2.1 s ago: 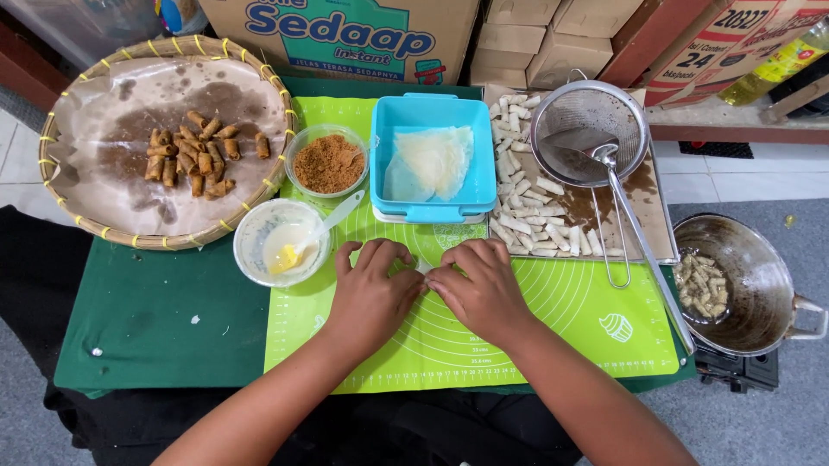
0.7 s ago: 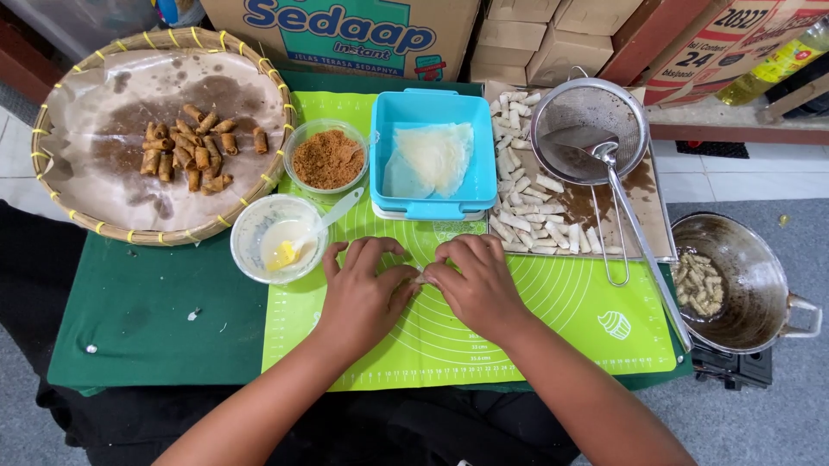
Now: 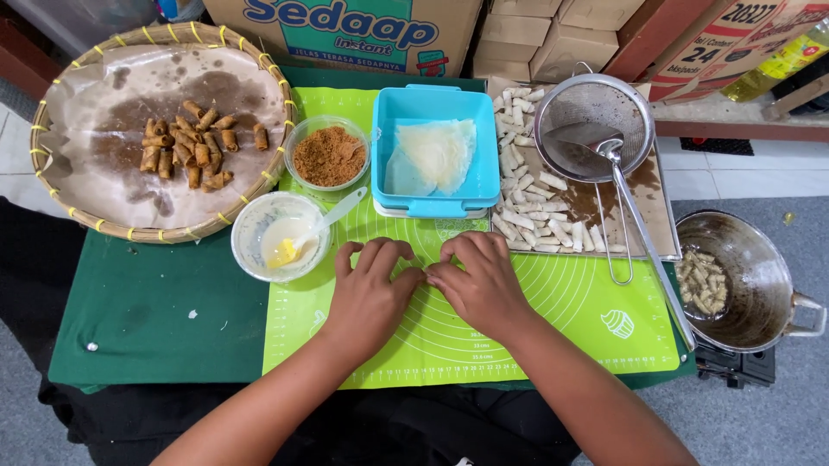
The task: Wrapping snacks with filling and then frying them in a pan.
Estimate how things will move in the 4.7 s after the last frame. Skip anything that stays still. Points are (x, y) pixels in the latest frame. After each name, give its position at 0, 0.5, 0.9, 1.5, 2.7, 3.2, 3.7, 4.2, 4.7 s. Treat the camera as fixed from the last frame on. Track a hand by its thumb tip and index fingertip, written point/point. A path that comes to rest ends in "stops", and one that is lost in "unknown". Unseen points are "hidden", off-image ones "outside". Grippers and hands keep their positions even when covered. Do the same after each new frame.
small white rolled snack: (425, 274) (426, 274) (433, 266) (446, 265) (555, 181) stops
triangular pastry wrapper: hidden hidden hidden hidden hidden hidden (417, 155) (414, 155) (446, 228)
left hand: (415, 276)/(413, 277) (417, 271)/(409, 274) (420, 271)/(416, 269) (431, 271)/(430, 267) (525, 251)/(502, 209) (405, 187)/(409, 161) (387, 170)/(386, 155) (384, 164)/(381, 135) (439, 221)/(437, 204)
right hand: (430, 275)/(435, 274) (428, 278)/(436, 273) (450, 265)/(440, 263) (446, 279)/(442, 261) (565, 209)/(564, 188) (524, 220)/(520, 198) (425, 155)/(420, 140) (417, 147)/(419, 145) (461, 176)/(447, 182)

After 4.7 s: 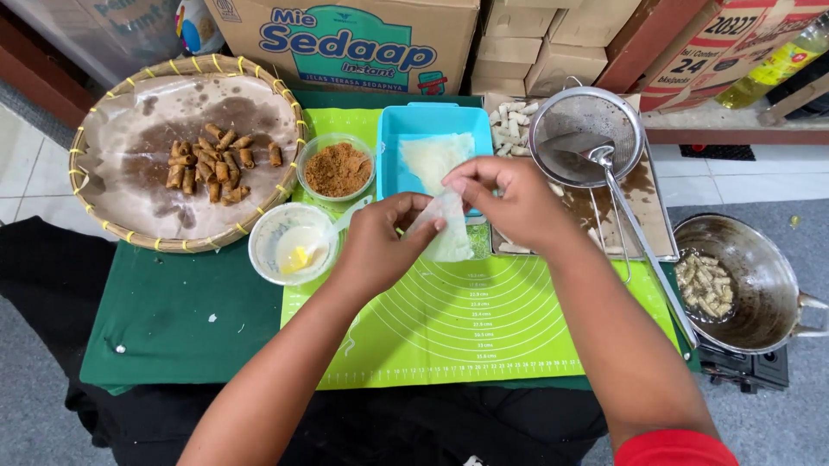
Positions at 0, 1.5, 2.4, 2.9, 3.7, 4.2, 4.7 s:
triangular pastry wrapper: (443, 227) (422, 298) (422, 298) (422, 298) (433, 290) stops
pastry brush with yellow head: (326, 236) (326, 236) (427, 219) (475, 209) (470, 241) (469, 233) (466, 239)
round plastic tub of white paste: (293, 243) (304, 248) (337, 250) (301, 249) (292, 244) stops
left hand: (440, 225)/(438, 210) (331, 286)/(273, 199) (354, 287)/(323, 207) (324, 283)/(268, 205) (418, 296)/(410, 274) stops
right hand: (458, 183)/(445, 189) (384, 249)/(379, 219) (460, 196)/(447, 192) (516, 180)/(498, 183) (501, 213)/(485, 220) (506, 208)/(489, 215) (498, 213)/(482, 222)

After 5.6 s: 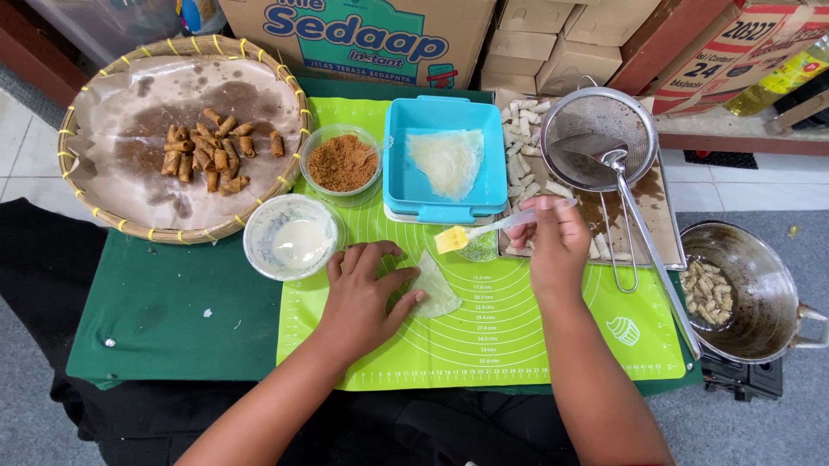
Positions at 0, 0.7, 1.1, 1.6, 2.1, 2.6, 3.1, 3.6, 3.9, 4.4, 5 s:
pastry brush with yellow head: (497, 225) (467, 213) (334, 218) (291, 169) stops
small clear plastic spoon: hidden hidden hidden hidden (373, 148) (362, 147) (361, 151) (364, 152) (359, 152) (355, 155) (368, 148)
left hand: (417, 293)/(412, 276) (400, 284)/(402, 264) (261, 239)/(240, 189) (257, 229)/(228, 178) (341, 209)/(276, 157) (332, 199)/(285, 165) (326, 196)/(286, 167) (326, 195)/(286, 165) (326, 195)/(288, 167) (321, 195)/(289, 171) (314, 193)/(279, 148)
right hand: (545, 201)/(523, 207) (524, 188)/(499, 192) (368, 180)/(355, 184) (353, 131)/(335, 111) (388, 145)/(399, 145) (372, 130)/(379, 131) (376, 134)/(379, 140) (386, 131)/(385, 135) (375, 140)/(376, 142) (372, 144)/(372, 148) (395, 136)/(391, 144)

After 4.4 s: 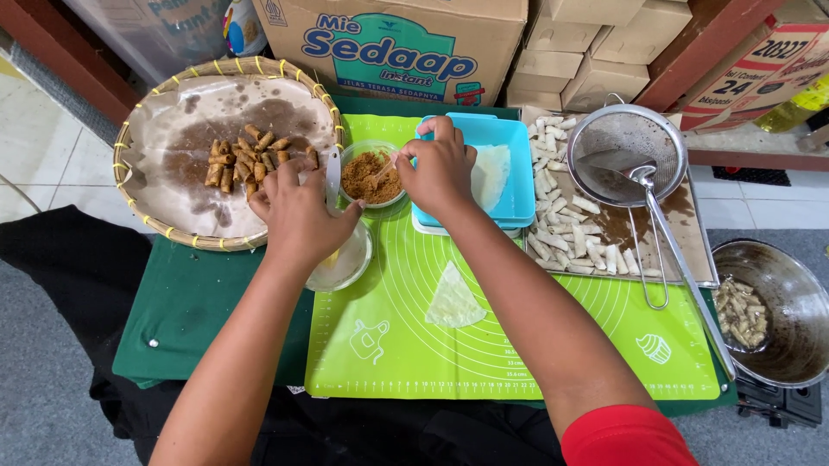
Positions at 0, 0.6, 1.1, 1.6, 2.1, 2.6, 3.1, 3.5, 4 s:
small clear plastic spoon: (387, 170) (400, 163) (503, 231) (485, 280) (484, 285) (486, 279) (480, 282) (460, 292) (470, 288)
left hand: (355, 207)/(326, 184) (350, 205)/(319, 163) (434, 298)/(438, 271) (443, 314)/(439, 295) (444, 304)/(437, 286) (442, 303)/(438, 286) (439, 306)/(430, 281) stops
right hand: (403, 159)/(403, 163) (427, 151)/(423, 160) (530, 218)/(523, 229) (504, 273)/(499, 277) (505, 274)/(499, 279) (509, 272)/(503, 277) (505, 280)/(494, 276) (478, 300)/(464, 295) (485, 296)/(476, 295)

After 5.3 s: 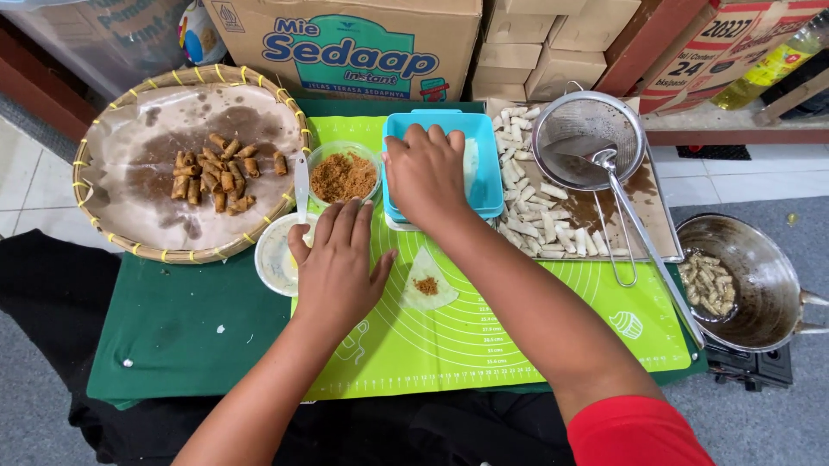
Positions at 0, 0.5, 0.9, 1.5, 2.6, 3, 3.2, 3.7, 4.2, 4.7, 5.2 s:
metal mesh strainer: (589, 141) (589, 141) (589, 141) (599, 135) (682, 144) (745, 204) (754, 219) (745, 234) stops
long metal spatula: (626, 206) (626, 206) (626, 206) (677, 192) outside outside outside outside outside outside outside
batch of pale golden snack rolls: (707, 282) (707, 282) (707, 282) (707, 282) (707, 282) (707, 282) (707, 282) (707, 282) (732, 280) (744, 279) (787, 286)
left hand: (392, 254)/(366, 209) (476, 260)/(466, 207) (633, 258)/(606, 215) (653, 224)/(602, 204) (662, 241)/(670, 227) (709, 277)/(710, 263) (724, 283)/(726, 276) (736, 276)/(713, 291) (735, 273)/(717, 294) (725, 273)/(708, 292) (732, 272)/(714, 291)
right hand: (390, 156)/(390, 146) (547, 176)/(542, 163) (662, 263)/(668, 242) (657, 260)/(663, 244) (794, 281)/(786, 260) outside outside outside outside outside/(828, 356) outside

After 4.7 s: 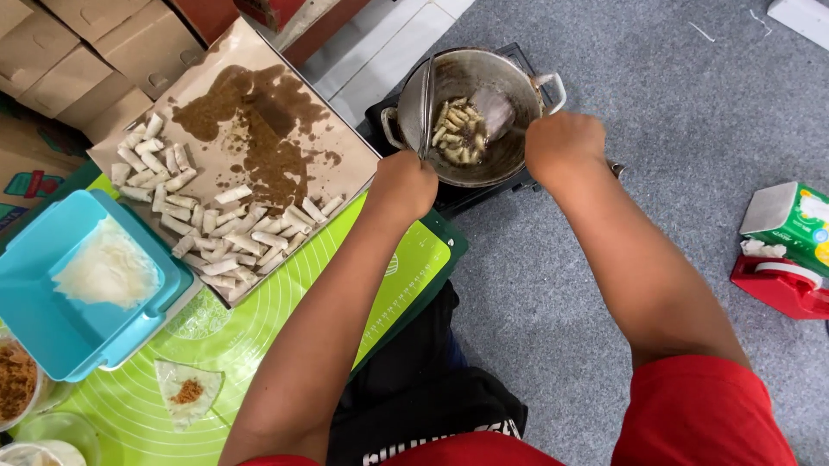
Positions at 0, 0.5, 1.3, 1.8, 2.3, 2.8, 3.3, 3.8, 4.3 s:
long metal spatula: (521, 132) (536, 107) (492, 170) (506, 159) (475, 175) (478, 181) (512, 152) (486, 162) (479, 174)
left hand: (419, 160)/(423, 184) (420, 158)/(422, 183) (421, 176)/(418, 181) (426, 172)/(415, 160) (428, 172)/(418, 157) (432, 176)/(424, 166) (425, 180)/(413, 161) (423, 174)/(414, 156) (433, 183)/(422, 167)
right hand: (553, 142)/(551, 151) (562, 133)/(562, 138) (519, 200)/(501, 177) (504, 206)/(501, 180) (484, 218)/(488, 200) (486, 215)/(494, 203) (507, 199)/(517, 184) (501, 198)/(503, 176) (489, 205)/(492, 184)

